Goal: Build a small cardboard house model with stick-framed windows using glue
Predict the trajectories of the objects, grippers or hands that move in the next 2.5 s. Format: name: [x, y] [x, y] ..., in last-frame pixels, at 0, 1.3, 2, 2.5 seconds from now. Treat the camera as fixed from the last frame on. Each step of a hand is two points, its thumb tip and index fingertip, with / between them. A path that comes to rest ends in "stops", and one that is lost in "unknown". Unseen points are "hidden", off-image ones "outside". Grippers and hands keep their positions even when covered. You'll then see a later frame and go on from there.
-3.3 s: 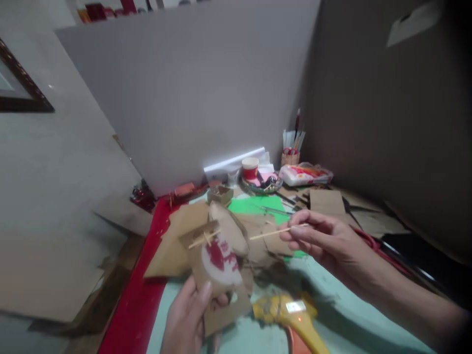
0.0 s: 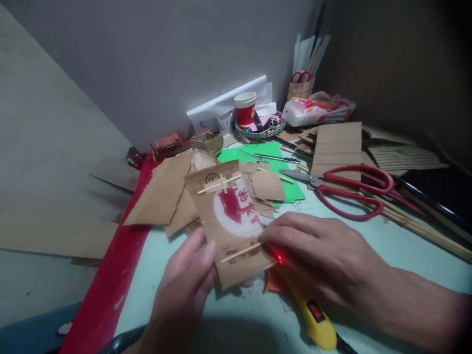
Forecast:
cardboard panel with red and white print and window cutouts: [229, 224] [202, 202] [195, 194] [187, 229]
thin wooden stick: [246, 250] [260, 208] [265, 208] [257, 218]
left hand: [219, 233]/[220, 225] [200, 210]/[180, 197] [188, 204]/[175, 194] [176, 242]/[166, 226]
right hand: [280, 245]/[265, 255] [294, 206]/[287, 218] [296, 206]/[289, 220] [288, 213]/[281, 228]

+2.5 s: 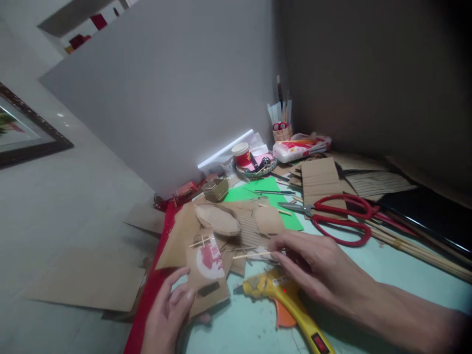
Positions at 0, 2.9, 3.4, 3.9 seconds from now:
cardboard panel with red and white print and window cutouts: [205, 269] [213, 264] stops
thin wooden stick: [254, 255] hidden hidden [269, 249]
right hand: [276, 249]/[274, 262] [265, 276]/[267, 286] unknown

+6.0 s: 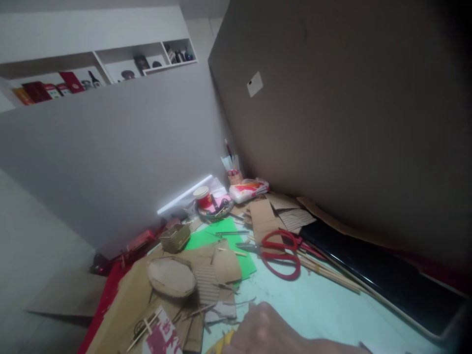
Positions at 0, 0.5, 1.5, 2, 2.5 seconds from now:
thin wooden stick: hidden [217, 352] outside outside [217, 353]

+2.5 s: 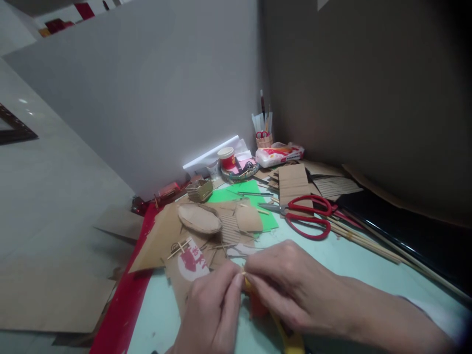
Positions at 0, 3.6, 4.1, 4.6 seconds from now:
right hand: [254, 282]/[267, 304] [239, 293]/[262, 300] [264, 261]/[285, 269] unknown

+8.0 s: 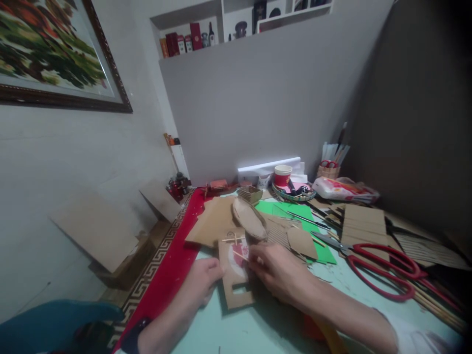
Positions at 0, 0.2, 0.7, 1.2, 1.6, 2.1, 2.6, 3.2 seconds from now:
cardboard panel with red and white print and window cutouts: [235, 267] [231, 264] [278, 246] [280, 252] [282, 258] [284, 257] [282, 258] [286, 259]
thin wooden stick: [241, 256] [253, 251] [292, 265] [286, 280] [281, 286] [282, 287] [284, 285] [289, 283]
left hand: [231, 262]/[223, 277] [225, 256]/[213, 272] [262, 238]/[257, 252] [267, 244]/[260, 258] [263, 249]/[264, 263] [266, 251]/[264, 267] [281, 259]/[277, 276] [279, 269]/[277, 291]
right hand: [247, 264]/[253, 268] [264, 255]/[264, 270] [307, 265]/[314, 283] [301, 271]/[301, 261] [290, 282]/[302, 289] [290, 285]/[302, 295] [291, 286]/[307, 292] [294, 277]/[303, 287]

